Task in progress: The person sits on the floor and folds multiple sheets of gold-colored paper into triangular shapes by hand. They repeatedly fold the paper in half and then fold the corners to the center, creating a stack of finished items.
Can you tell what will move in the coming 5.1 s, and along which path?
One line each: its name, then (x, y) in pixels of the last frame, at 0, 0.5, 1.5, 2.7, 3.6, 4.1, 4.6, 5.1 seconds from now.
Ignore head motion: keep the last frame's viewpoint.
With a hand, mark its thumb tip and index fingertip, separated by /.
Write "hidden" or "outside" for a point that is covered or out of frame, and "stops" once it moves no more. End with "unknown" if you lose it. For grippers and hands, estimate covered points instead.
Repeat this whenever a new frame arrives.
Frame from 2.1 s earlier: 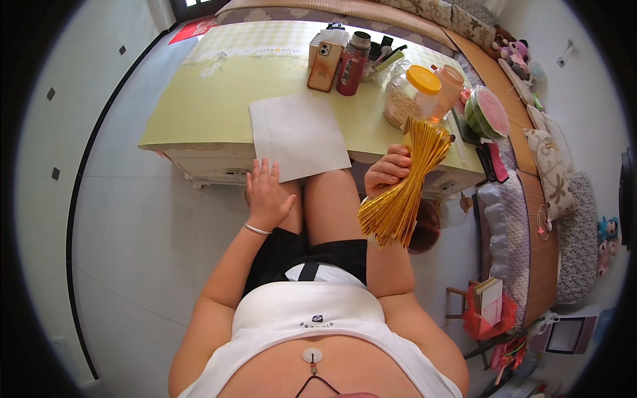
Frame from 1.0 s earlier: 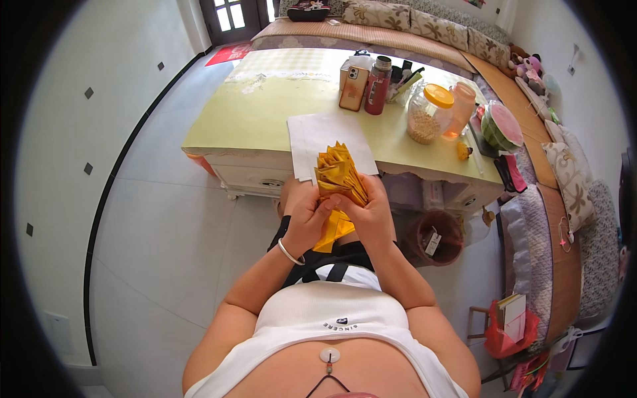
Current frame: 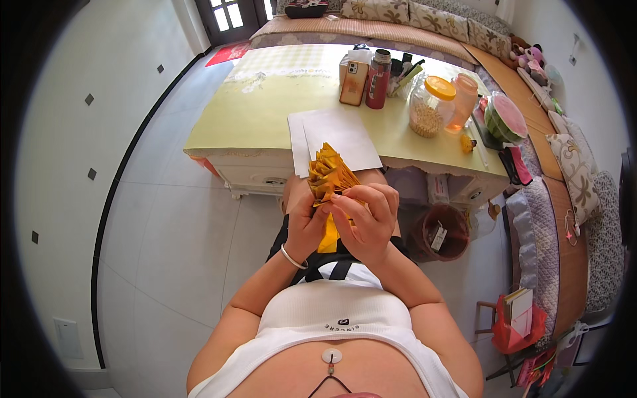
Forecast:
left hand: (326, 203)/(331, 189) (321, 202)/(322, 185) (319, 208)/(320, 192) (318, 208)/(314, 195) stops
right hand: (334, 208)/(337, 198) (326, 221)/(328, 217) (328, 216)/(325, 208) (326, 221)/(322, 212) (323, 224)/(317, 215) stops

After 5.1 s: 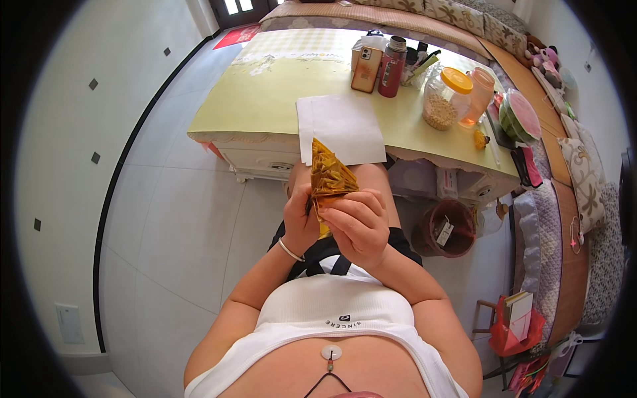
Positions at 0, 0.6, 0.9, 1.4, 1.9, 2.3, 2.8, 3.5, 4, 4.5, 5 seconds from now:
stack of folded gold paper: (328, 183) (322, 182) (324, 183) (326, 182) (327, 186) (323, 186) (322, 186) (319, 188) (317, 190) stops
left hand: (327, 202)/(320, 189) (320, 196)/(318, 185) (323, 202)/(317, 183) (320, 199)/(320, 184) (322, 200)/(316, 188) (301, 195)/(318, 183) (303, 195)/(316, 186) (298, 189)/(314, 186) (308, 195)/(311, 187) (316, 197)/(310, 187) (284, 187)/(308, 184)
right hand: (327, 218)/(325, 212) (324, 216)/(326, 205) (325, 213)/(333, 200) (328, 216)/(323, 205) (323, 226)/(320, 217) (324, 217)/(323, 207) (321, 221)/(324, 212) (322, 224)/(317, 215) (318, 227)/(316, 220) (317, 223)/(322, 203) (313, 230)/(318, 200)

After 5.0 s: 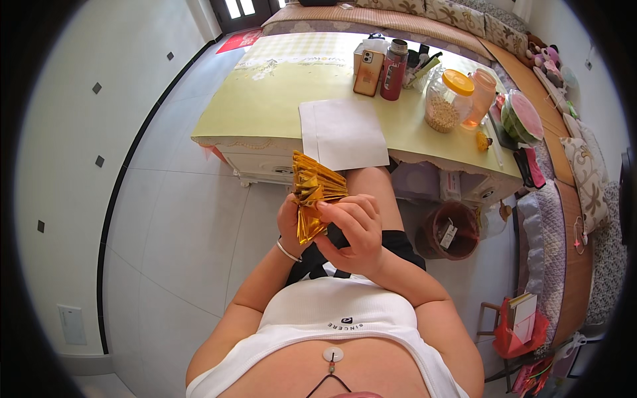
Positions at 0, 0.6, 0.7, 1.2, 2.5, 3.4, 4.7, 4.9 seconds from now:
left hand: (287, 191)/(311, 188) (313, 200)/(315, 193) (315, 199)/(315, 190) (309, 195)/(317, 189) (302, 201)/(317, 193) (306, 199)/(315, 191) (313, 203)/(313, 194) (313, 202)/(312, 195)
right hand: (316, 234)/(320, 204) (324, 219)/(334, 207) (324, 220)/(333, 210) (327, 217)/(338, 209) (328, 222)/(330, 215) (324, 228)/(325, 221) (320, 230)/(319, 225) (322, 226)/(317, 218)

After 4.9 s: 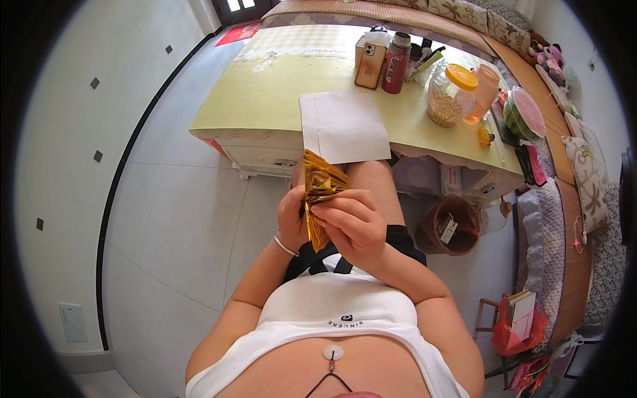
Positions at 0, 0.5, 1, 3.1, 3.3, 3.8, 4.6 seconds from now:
left hand: (314, 196)/(313, 188) (301, 199)/(316, 187) stops
right hand: (323, 221)/(319, 212) (325, 221)/(320, 213) (325, 223)/(319, 216) (330, 220)/(324, 212) (330, 219)/(326, 212) (329, 219)/(326, 211) (319, 236)/(330, 195)

